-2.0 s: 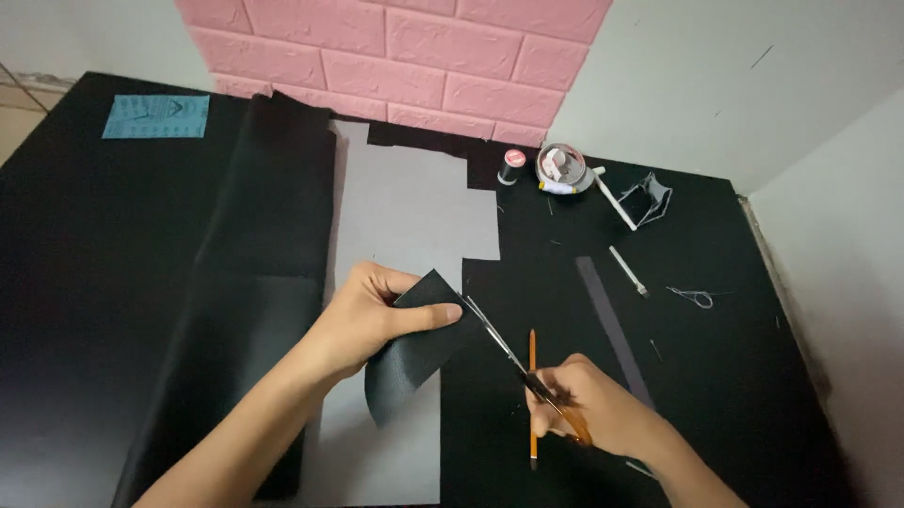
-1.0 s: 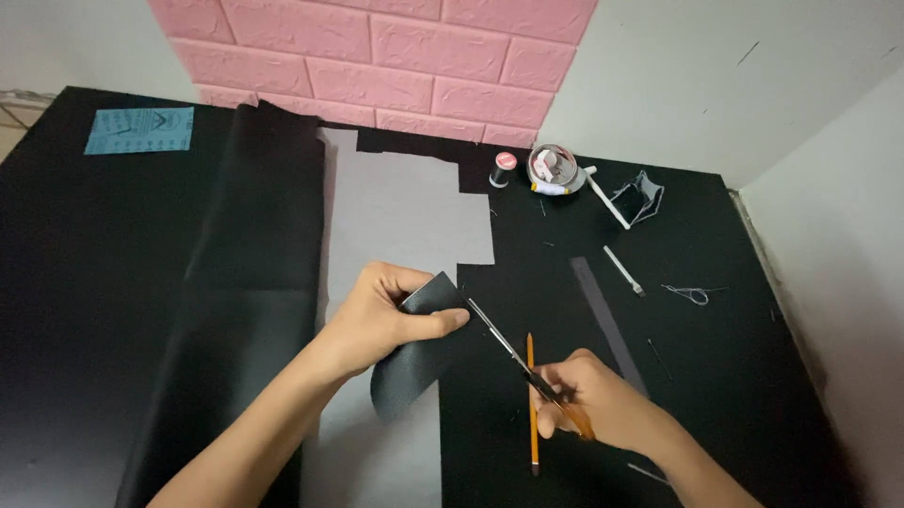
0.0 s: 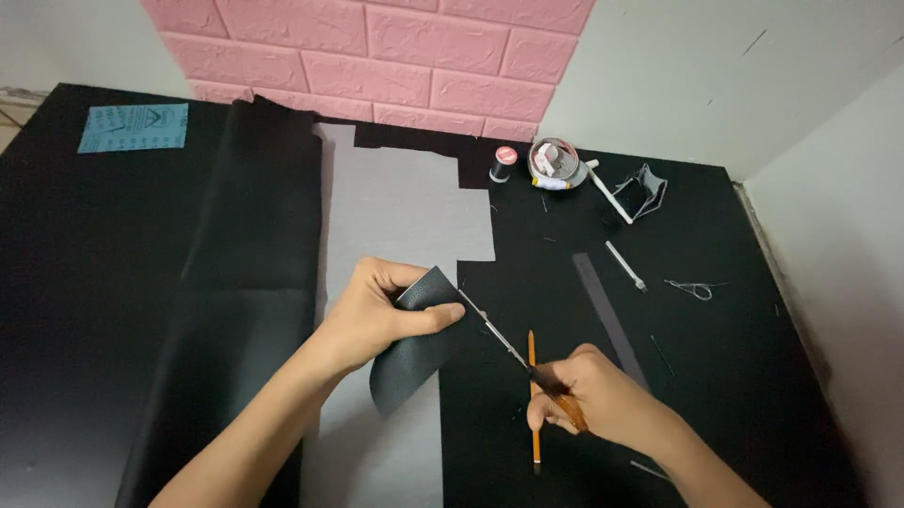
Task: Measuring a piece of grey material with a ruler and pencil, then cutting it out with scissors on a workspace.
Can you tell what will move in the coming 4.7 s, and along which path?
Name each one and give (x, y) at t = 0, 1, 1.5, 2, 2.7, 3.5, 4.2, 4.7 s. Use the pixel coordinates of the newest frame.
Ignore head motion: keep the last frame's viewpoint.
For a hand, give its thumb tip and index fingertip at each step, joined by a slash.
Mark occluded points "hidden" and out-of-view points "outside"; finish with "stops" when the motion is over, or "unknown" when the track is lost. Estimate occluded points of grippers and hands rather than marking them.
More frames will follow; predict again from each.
small black and grey material piece: (422, 340) (429, 351) (434, 350) (440, 360) (445, 363) (447, 370) (448, 380) (449, 381)
left hand: (463, 311)/(448, 325) (472, 326)/(471, 332) (475, 322)/(472, 329) (488, 338)/(490, 341) (487, 345)/(495, 341) (485, 357)/(495, 352) (488, 368)/(504, 355) (487, 374)/(501, 361)
right hand: (529, 412)/(535, 422) (521, 414)/(528, 418) (523, 411)/(529, 424) (514, 405)/(530, 409) (509, 415)/(539, 392) (511, 412)/(553, 385) (509, 420)/(558, 386) (509, 428)/(554, 385)

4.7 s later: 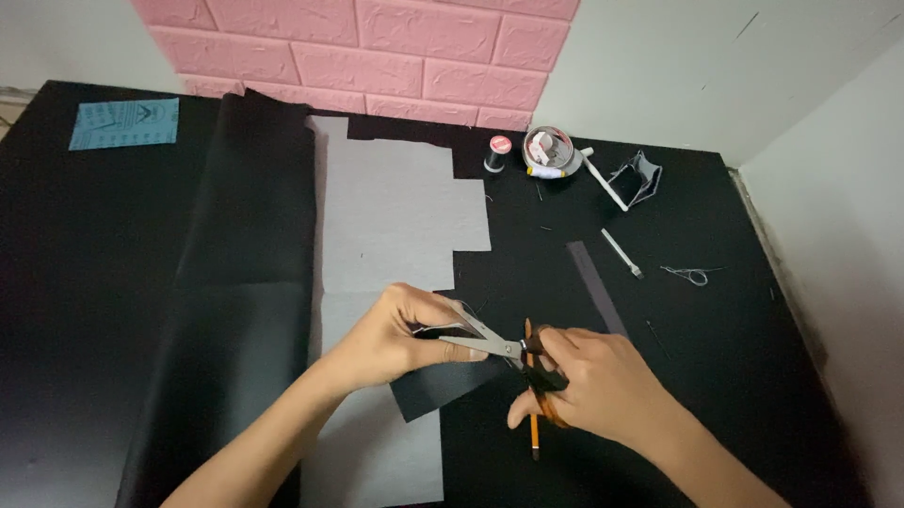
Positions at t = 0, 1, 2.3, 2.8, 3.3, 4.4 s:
orange-and-black handled scissors: (513, 349) (529, 292) (553, 286) (563, 291) (507, 325) (487, 339)
small black and grey material piece: (444, 368) (435, 321) (461, 301) (478, 297) (443, 260) (454, 273)
left hand: (481, 361)/(495, 348) (467, 332)/(478, 322) (443, 312)/(429, 344) (456, 310)/(468, 302) (432, 266)/(433, 281) (440, 280)/(438, 298)
right hand: (505, 416)/(550, 373) (478, 338)/(497, 354) (494, 317)/(498, 321) (501, 305)/(511, 329) (521, 347)/(487, 386) (477, 369)/(486, 398)

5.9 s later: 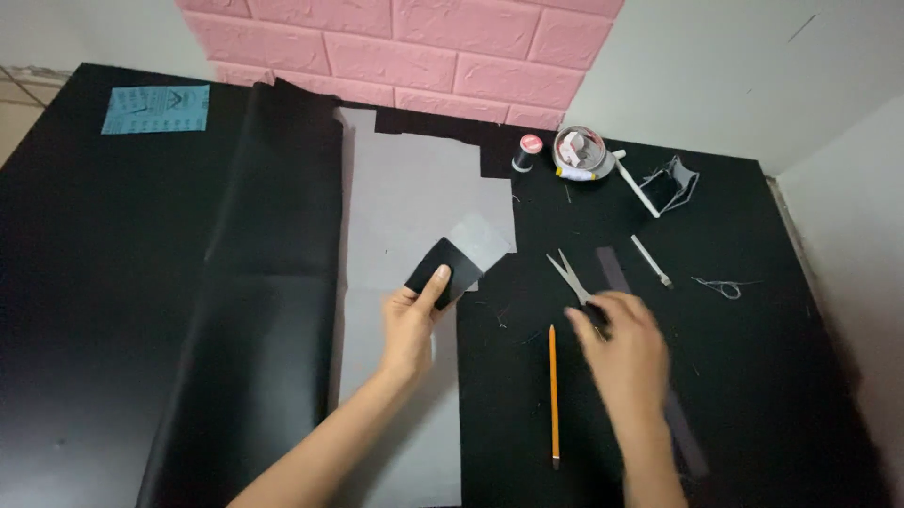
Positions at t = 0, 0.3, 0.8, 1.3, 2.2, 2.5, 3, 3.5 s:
small black and grey material piece: (456, 262) (481, 280) (485, 309) (487, 307) (477, 288) (445, 261) (446, 264) (472, 298)
left hand: (449, 269)/(452, 272) (478, 281)/(474, 308) (475, 306)/(475, 303) (478, 304)/(475, 297) (477, 289)/(468, 291) (446, 264)/(438, 270) (439, 269)/(439, 276) (462, 300)/(460, 305)
right hand: (564, 318)/(583, 308) (494, 292)/(498, 297) (498, 312)/(505, 322) (503, 308)/(507, 314) (507, 298)/(503, 303) (576, 292)/(571, 293) (627, 339)/(625, 340) (602, 322)/(621, 341)

